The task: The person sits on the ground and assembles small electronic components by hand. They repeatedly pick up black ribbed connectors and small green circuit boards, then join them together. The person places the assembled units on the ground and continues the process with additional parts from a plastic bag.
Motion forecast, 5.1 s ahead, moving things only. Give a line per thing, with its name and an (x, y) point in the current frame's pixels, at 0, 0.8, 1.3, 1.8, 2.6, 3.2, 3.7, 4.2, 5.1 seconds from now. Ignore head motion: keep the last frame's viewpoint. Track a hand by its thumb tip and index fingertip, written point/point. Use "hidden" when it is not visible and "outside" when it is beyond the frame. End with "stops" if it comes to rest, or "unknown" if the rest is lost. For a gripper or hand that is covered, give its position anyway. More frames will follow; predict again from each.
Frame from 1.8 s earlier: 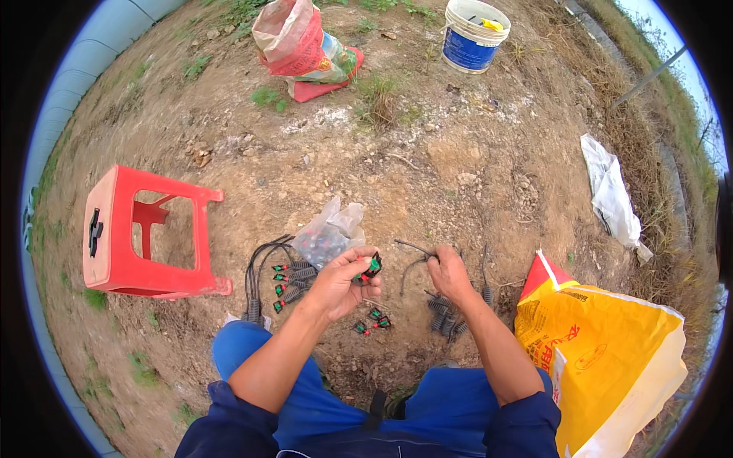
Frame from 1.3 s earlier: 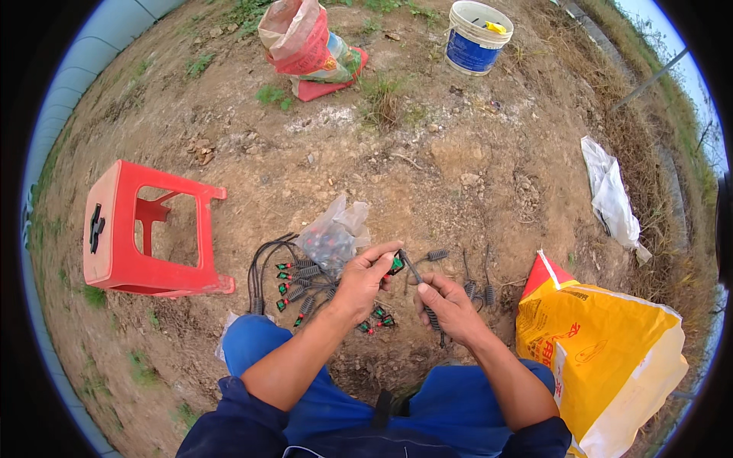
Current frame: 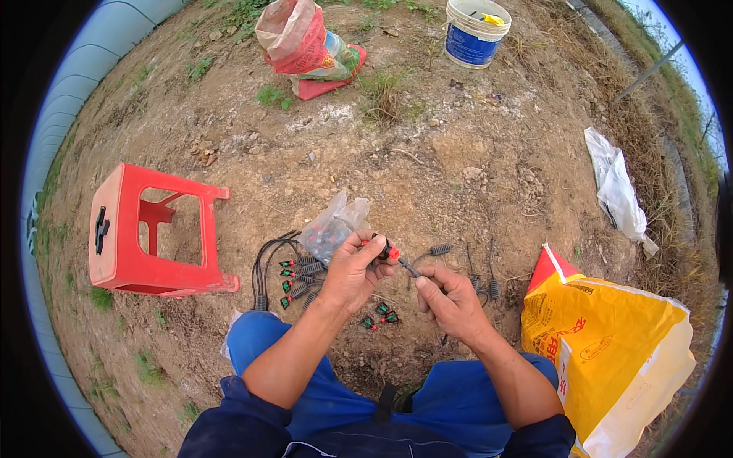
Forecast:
green and red sprinkler head: (386, 253) (405, 284) (404, 295) (400, 310) (385, 312) hidden hidden hidden hidden
black ribbed weight with tube: (436, 302) (428, 300) (427, 308) (417, 320) (400, 318) (339, 265) (331, 280) stops
black ribbed weight with long tube: hidden hidden hidden hidden hidden (446, 295) (448, 275) (475, 253) (440, 273)
left hand: (380, 238)/(380, 238) (418, 286)/(415, 283) (419, 274)/(411, 295) (411, 280)/(402, 307) (393, 284)/(384, 306) (312, 252)/(317, 274) (312, 269)/(317, 272) (424, 313)/(429, 305) (415, 277)/(422, 292)
right hand: (419, 282)/(412, 277) (407, 311)/(419, 254) (422, 294)/(436, 279) (429, 299)/(427, 296) (410, 301)/(407, 300) (451, 290)/(452, 282) (448, 286)/(450, 272) (484, 253)/(474, 233) (439, 276)/(444, 257)

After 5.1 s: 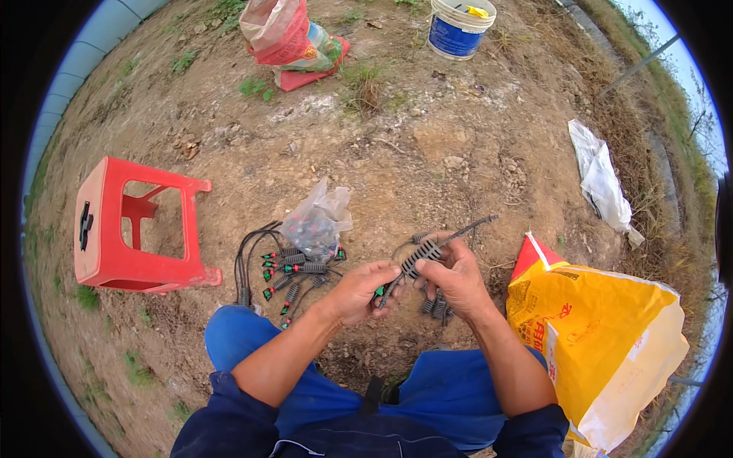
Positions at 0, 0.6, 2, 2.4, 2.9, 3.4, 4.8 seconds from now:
green and red sprinkler head: (379, 297) (370, 269) (370, 280) (370, 282) (370, 285) hidden hidden
black ribbed weight with long tube: (421, 258) (440, 249) (416, 277) (410, 284) (404, 289) (398, 304) (314, 267)
left hand: (396, 263)/(403, 278) (398, 266)/(396, 264) (384, 249)/(375, 277) (372, 242)/(374, 280) (377, 249)/(372, 284) (381, 269)/(367, 293) (357, 292)/(352, 287)
right hand: (421, 261)/(425, 242) (430, 257)/(439, 240) (404, 273)/(404, 268) (400, 281)/(403, 275) (392, 289)/(398, 282) (390, 296)/(389, 297) (429, 290)/(434, 280)

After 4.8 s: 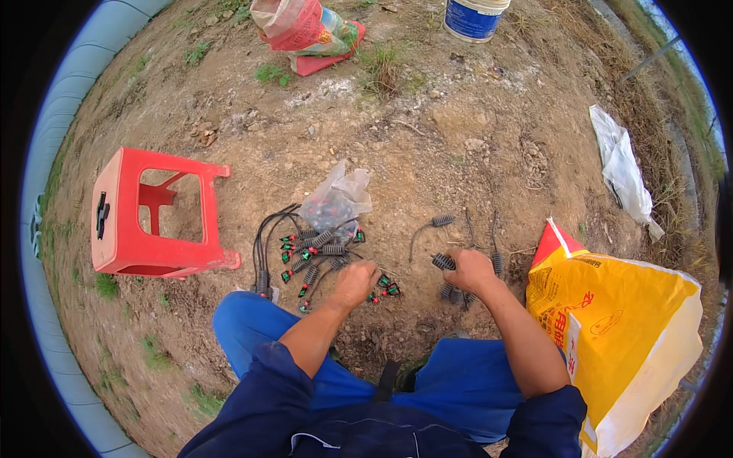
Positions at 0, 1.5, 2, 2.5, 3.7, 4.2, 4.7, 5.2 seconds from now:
green and red sprinkler head: (383, 281) (399, 253) (399, 257) (393, 273) hidden hidden hidden hidden
black ribbed weight with tube: (444, 262) (423, 282) (424, 275) (415, 289) (314, 242) hidden hidden hidden
black ribbed weight with tube: hidden hidden hidden hidden hidden (452, 260) (444, 254) (436, 295)
left hand: (376, 275)/(370, 269) (400, 218)/(400, 239) (397, 218)/(401, 247) (404, 238)/(393, 266) (294, 229)/(298, 246) (293, 251)/(290, 260) (373, 301)/(368, 286) (378, 297)/(375, 293)
right hand: (449, 274)/(454, 264) (412, 292)/(423, 268) (412, 286)/(422, 257) (398, 296)/(412, 278) (402, 264)/(412, 253) (455, 259)/(454, 255) (447, 262)/(453, 253) (440, 306)/(435, 291)

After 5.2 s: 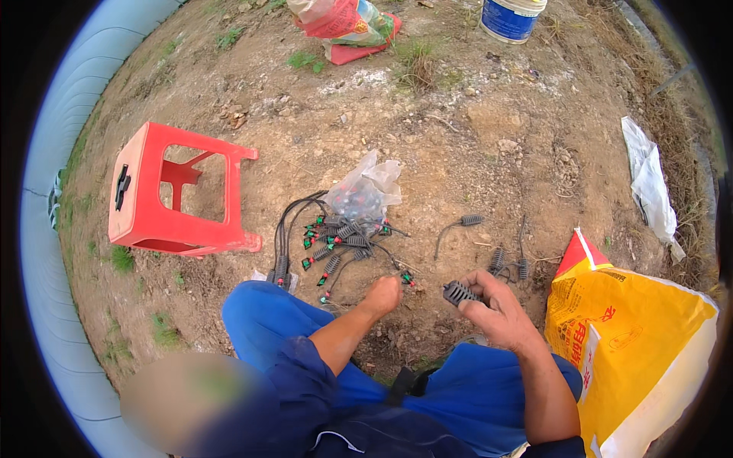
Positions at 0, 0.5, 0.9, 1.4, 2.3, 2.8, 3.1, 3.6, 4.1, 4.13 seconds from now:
green and red sprinkler head: (395, 284) (401, 267) (352, 214) (402, 266) (401, 283) hidden hidden hidden hidden hidden
black ribbed weight with tube: (460, 295) (458, 289) (445, 276) (432, 285) (423, 300) (414, 304) (399, 287) (340, 258) hidden hidden
black ribbed weight with curved tube: (471, 220) (471, 220) (471, 220) (471, 220) (471, 220) (471, 220) (471, 220) (472, 223) (480, 259) (482, 268)
left hand: (398, 294)/(395, 290) (401, 253)/(411, 246) (349, 188)/(359, 200) (407, 217)/(404, 256) (415, 251)/(396, 272) (410, 262)/(389, 282) (394, 259)/(376, 275) (323, 251)/(318, 261) (405, 287)/(409, 278) (406, 286)/(410, 278)
right hand: (463, 307)/(460, 291) (452, 296)/(455, 279) (431, 282)/(441, 265) (419, 295)/(433, 267) (408, 310)/(422, 287) (399, 309)/(410, 297) (401, 279)/(410, 267) (462, 232)/(458, 222) (473, 270)/(478, 258) (475, 276)/(479, 264)

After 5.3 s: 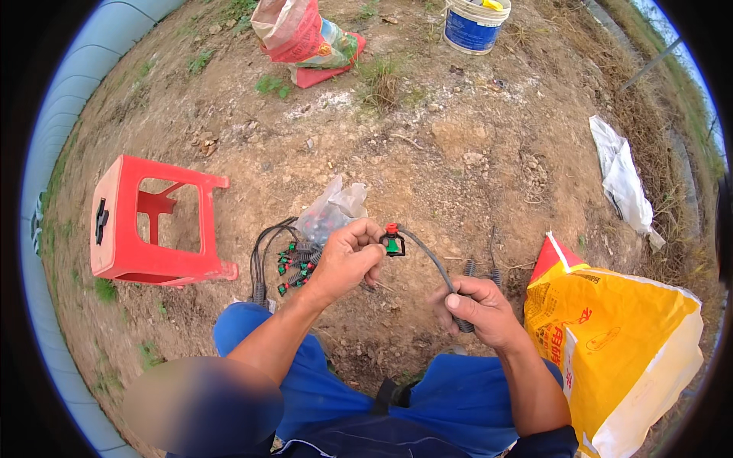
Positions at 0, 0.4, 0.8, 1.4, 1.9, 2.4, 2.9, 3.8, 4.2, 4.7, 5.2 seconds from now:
green and red sprinkler head: (393, 242) (376, 225) (378, 213) (448, 275) (456, 248) (436, 279) (399, 273) (392, 282) hidden hidden hidden
black ribbed weight with curved tube: (463, 317) (405, 325) (386, 321) (401, 278) (411, 248) (402, 265) (421, 288) (396, 297) (377, 298) (327, 291) (327, 292)
left hand: (382, 247)/(383, 247) (358, 225)/(363, 229) (355, 219)/(352, 226) (389, 244)/(395, 243) (385, 223)/(380, 215) (383, 232)/(385, 244) (393, 231)/(385, 259) (383, 251)/(375, 277) (361, 261)/(353, 285) (312, 281)/(304, 291) (367, 306)/(361, 300)
right hand: (447, 299)/(427, 303) (380, 330)/(388, 340) (357, 324)/(365, 310) (371, 266)/(374, 246) (397, 258)/(399, 245) (399, 265)/(406, 252) (405, 297)/(416, 272) (383, 302)/(392, 271) (362, 298)/(366, 278) (444, 300)/(446, 297) (447, 308)/(442, 297)

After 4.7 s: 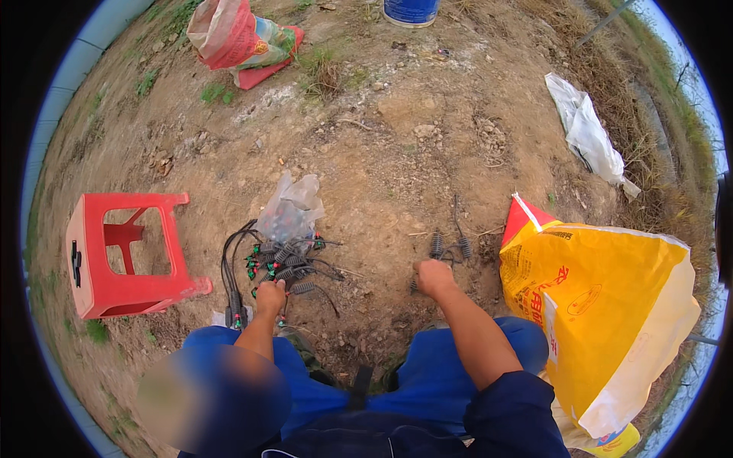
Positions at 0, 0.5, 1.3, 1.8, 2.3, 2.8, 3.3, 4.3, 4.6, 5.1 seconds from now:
black ribbed weight with tube: hidden hidden (419, 278) (427, 278) (468, 244) (432, 237) (367, 269) (391, 244) (398, 236) (395, 254)
green and red sprinkler head: hidden hidden hidden hidden hidden (338, 258) (338, 248) (347, 228) (349, 223) (361, 250)
left hand: (284, 280)/(278, 291) (342, 296)/(336, 291) (331, 233)/(327, 231) (329, 242)/(325, 238) (330, 233)/(330, 228) (337, 241)/(351, 235) (366, 245)/(363, 247) (327, 190)/(326, 209) (344, 197)/(351, 213) (359, 219)/(369, 235)
right hand: (417, 278)/(419, 275) (422, 286)/(416, 275) (425, 290)/(418, 273) (435, 285)/(419, 265) (475, 246)/(466, 226) (428, 251)/(427, 210) (370, 287)/(373, 257) (369, 314)/(363, 293) (397, 236)/(398, 229) (396, 239)/(390, 240)

